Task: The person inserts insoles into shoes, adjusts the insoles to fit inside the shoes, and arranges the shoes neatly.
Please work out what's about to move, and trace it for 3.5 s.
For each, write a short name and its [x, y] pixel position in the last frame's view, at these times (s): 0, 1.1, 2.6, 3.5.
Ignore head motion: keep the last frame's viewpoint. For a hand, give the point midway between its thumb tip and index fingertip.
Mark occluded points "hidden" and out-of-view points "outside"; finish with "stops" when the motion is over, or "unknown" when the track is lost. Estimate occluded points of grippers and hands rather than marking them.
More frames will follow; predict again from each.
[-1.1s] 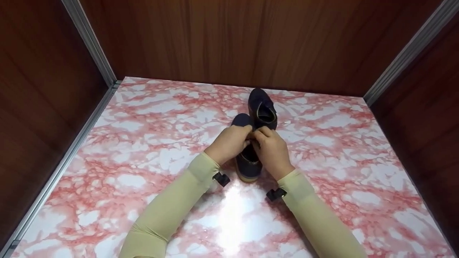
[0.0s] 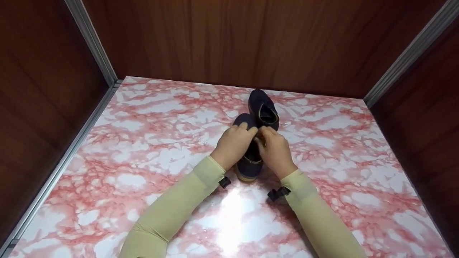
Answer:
navy shoe with tan sole: [248, 149] [248, 149] [246, 147] [233, 133]
left hand: [256, 131] [251, 139] [247, 130] [237, 148]
right hand: [260, 134] [259, 136] [252, 137] [271, 129]

